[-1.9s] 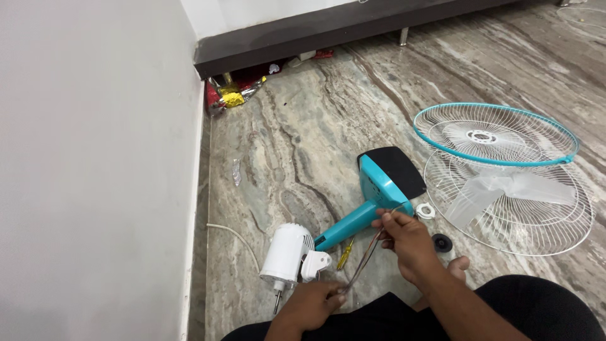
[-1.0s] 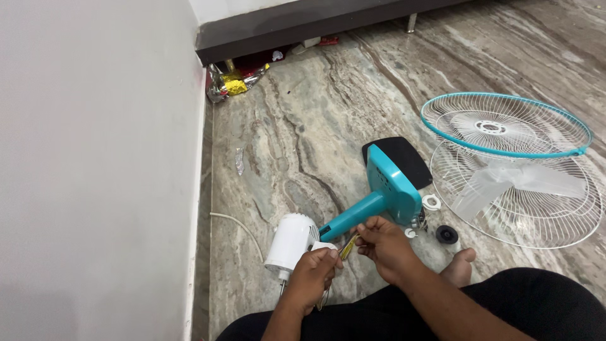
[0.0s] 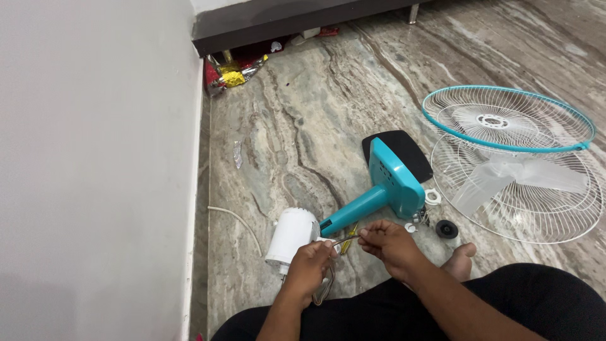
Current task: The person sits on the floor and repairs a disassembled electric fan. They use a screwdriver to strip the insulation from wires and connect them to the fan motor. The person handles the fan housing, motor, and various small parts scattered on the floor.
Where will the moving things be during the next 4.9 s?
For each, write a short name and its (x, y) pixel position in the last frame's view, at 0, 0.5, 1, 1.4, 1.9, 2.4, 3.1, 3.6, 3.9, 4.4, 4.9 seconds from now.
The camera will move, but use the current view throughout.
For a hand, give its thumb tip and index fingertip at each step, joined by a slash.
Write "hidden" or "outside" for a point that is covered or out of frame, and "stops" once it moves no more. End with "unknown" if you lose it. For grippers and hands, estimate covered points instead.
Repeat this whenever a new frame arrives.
white fan motor: (293, 238) (293, 238) (293, 238) (298, 220) (277, 200) (289, 202) stops
bundle of thin colored wires: (345, 240) (324, 263) (323, 199) (359, 184) (361, 205) (370, 187) (346, 189) (335, 210) (332, 218) stops
white wire sleeve tube: (242, 222) (242, 222) (242, 222) (242, 222) (242, 222) (236, 210) (260, 168) (287, 171) (290, 166) (269, 176) (271, 175)
left hand: (330, 242)/(336, 258) (317, 229)/(326, 239) (301, 191)/(312, 191) (320, 276)/(321, 225) (293, 229)/(282, 201) (264, 245)/(256, 233) (277, 209)/(279, 207) (311, 212)/(304, 216) (322, 209)/(315, 208) (307, 211)/(300, 210) (309, 208)/(302, 208)
right hand: (366, 232)/(366, 231) (354, 232)/(354, 229) (343, 214)/(336, 214) (363, 203)/(356, 204) (370, 199)/(360, 198) (373, 195)/(364, 197) (356, 208)/(352, 214) (346, 221)/(343, 227) (346, 228)/(343, 231) (352, 225)/(352, 227) (350, 226)/(347, 220)

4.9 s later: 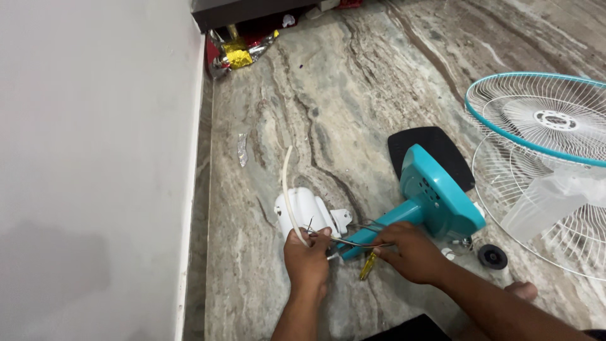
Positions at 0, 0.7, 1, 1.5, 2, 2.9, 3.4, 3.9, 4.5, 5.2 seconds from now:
bundle of thin colored wires: (354, 243) (355, 242) (354, 246) (355, 245) (360, 254) (365, 233) (362, 235) (352, 242) (351, 245) (361, 255)
white wire sleeve tube: (285, 193) (291, 195) (296, 194) (303, 193) (329, 209) (299, 223) (340, 205) (301, 191) (288, 195) (310, 205)
left hand: (329, 230)/(320, 230) (334, 233)/(321, 235) (335, 237)/(323, 241) (339, 237)/(325, 241) (344, 253)/(333, 251) (321, 235)/(330, 235) (361, 247)/(357, 230) (325, 228)/(331, 231) (321, 226)/(324, 231) (340, 241)/(340, 246)
right hand: (377, 253)/(373, 244) (374, 246)/(370, 244) (367, 254)/(363, 249) (370, 253)/(361, 245) (370, 260)/(360, 252) (372, 248)/(369, 253) (367, 245)/(363, 257) (371, 254)/(371, 262) (370, 253)/(367, 245) (376, 260)/(374, 257)

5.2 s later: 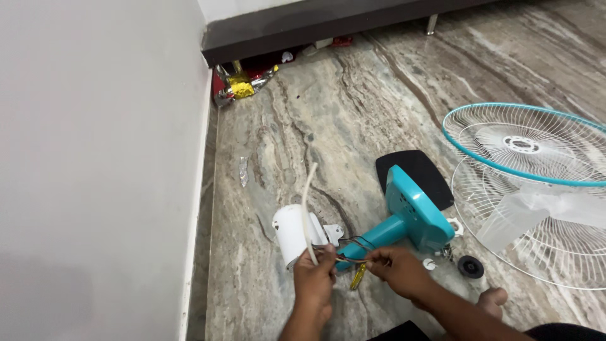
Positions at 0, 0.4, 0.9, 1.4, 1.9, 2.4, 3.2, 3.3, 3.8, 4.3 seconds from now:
bundle of thin colored wires: (352, 260) (379, 270) (410, 318) (364, 288) (382, 316) (358, 285) (351, 275) (350, 274) (345, 275) (364, 300)
white wire sleeve tube: (304, 210) (350, 242) (367, 242) (349, 241) (344, 240) (348, 246) (330, 235) (326, 231) (322, 226) (357, 252)
left hand: (332, 246)/(332, 251) (376, 293)/(376, 292) (356, 271)/(363, 293) (361, 275)/(363, 285) (356, 272)/(363, 281) (358, 277)/(356, 282) (346, 268)/(343, 266) (341, 267)/(338, 263) (336, 263)/(335, 256) (362, 294)/(360, 290)
right hand: (366, 265)/(365, 263) (390, 265)/(363, 275) (368, 273)/(370, 282) (364, 307)/(370, 297) (364, 290)/(360, 300) (361, 294)/(372, 310) (359, 282)/(367, 283) (361, 280)/(365, 283) (354, 286)/(353, 294) (369, 314)/(359, 308)

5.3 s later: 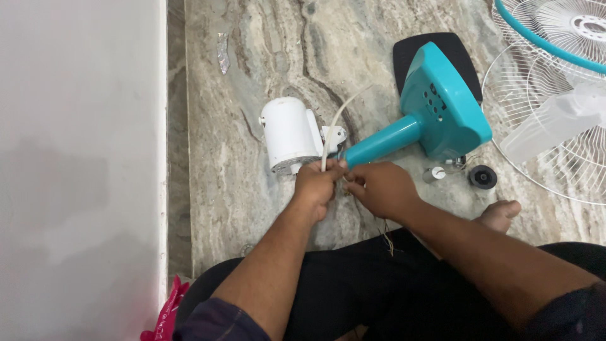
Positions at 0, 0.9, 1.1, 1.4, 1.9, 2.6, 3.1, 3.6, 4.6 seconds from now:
bundle of thin colored wires: (348, 182) (343, 191) (345, 195) (349, 184) (349, 175) (349, 171) (350, 173) (361, 188) (353, 173)
white wire sleeve tube: (333, 123) (321, 132) (329, 134) (336, 131) (337, 129) (335, 129) (332, 136) (339, 132) (330, 129)
left hand: (346, 163)/(344, 167) (322, 161)/(331, 161) (329, 164)/(340, 165) (334, 166)/(342, 167) (341, 158)/(345, 166) (346, 159)/(347, 166) (347, 166)/(343, 169) (346, 162)/(351, 164) (349, 163)/(345, 171)
right hand: (349, 188)/(355, 185) (368, 203)/(371, 200) (374, 212)/(376, 205) (343, 185)/(335, 192) (353, 184)/(357, 182) (358, 177)/(359, 184) (351, 184)/(361, 179) (359, 177)/(353, 189) (359, 178)/(366, 185)

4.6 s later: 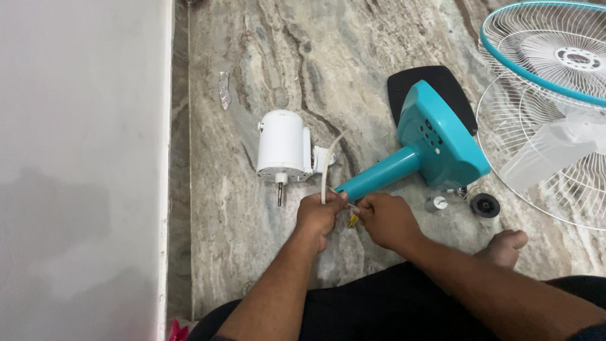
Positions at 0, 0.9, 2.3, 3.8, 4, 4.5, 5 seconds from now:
bundle of thin colored wires: (351, 206) (373, 229) (371, 238) (371, 212) (375, 209) (390, 208) (371, 204)
white wire sleeve tube: (326, 164) (337, 175) (356, 186) (378, 181) (379, 185) (376, 182) (354, 172)
left hand: (347, 196)/(343, 205) (356, 204)/(354, 208) (372, 224)/(363, 231) (365, 209)/(370, 217) (375, 217)/(370, 218) (368, 207)/(366, 223) (352, 200)/(352, 210)
right hand: (357, 211)/(364, 218) (364, 212)/(362, 225) (372, 251)/(385, 260) (375, 216)/(374, 203) (379, 213)/(381, 211) (388, 196)/(369, 201) (381, 213)/(385, 214)

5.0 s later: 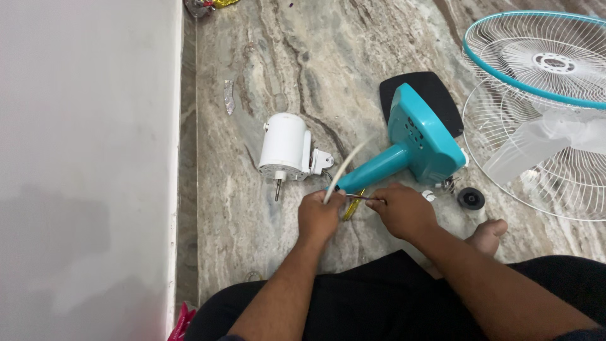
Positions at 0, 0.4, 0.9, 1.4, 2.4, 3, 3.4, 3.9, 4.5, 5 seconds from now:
bundle of thin colored wires: (361, 197) (353, 196) (351, 190) (355, 188) (354, 183) (339, 183) (355, 174) (346, 177) (341, 171) (346, 188)
white wire sleeve tube: (344, 167) (348, 182) (340, 161) (348, 177) (342, 179) (320, 156) (339, 182) (329, 157) (320, 159) (332, 177)
left hand: (342, 193)/(343, 203) (348, 201)/(343, 211) (337, 183)/(331, 195) (345, 196)/(340, 208) (340, 195)/(334, 210) (315, 178)/(312, 186) (342, 188)/(337, 198) (327, 180)/(328, 188) (318, 182)/(318, 184) (323, 200)/(324, 202)
right hand: (371, 205)/(375, 207) (379, 182)/(366, 196) (361, 200)/(369, 202) (394, 162)/(362, 177) (390, 166)/(363, 173) (356, 193)/(371, 203) (398, 144)/(364, 157) (369, 179)/(369, 176) (375, 148)/(378, 170) (370, 185)/(374, 184)

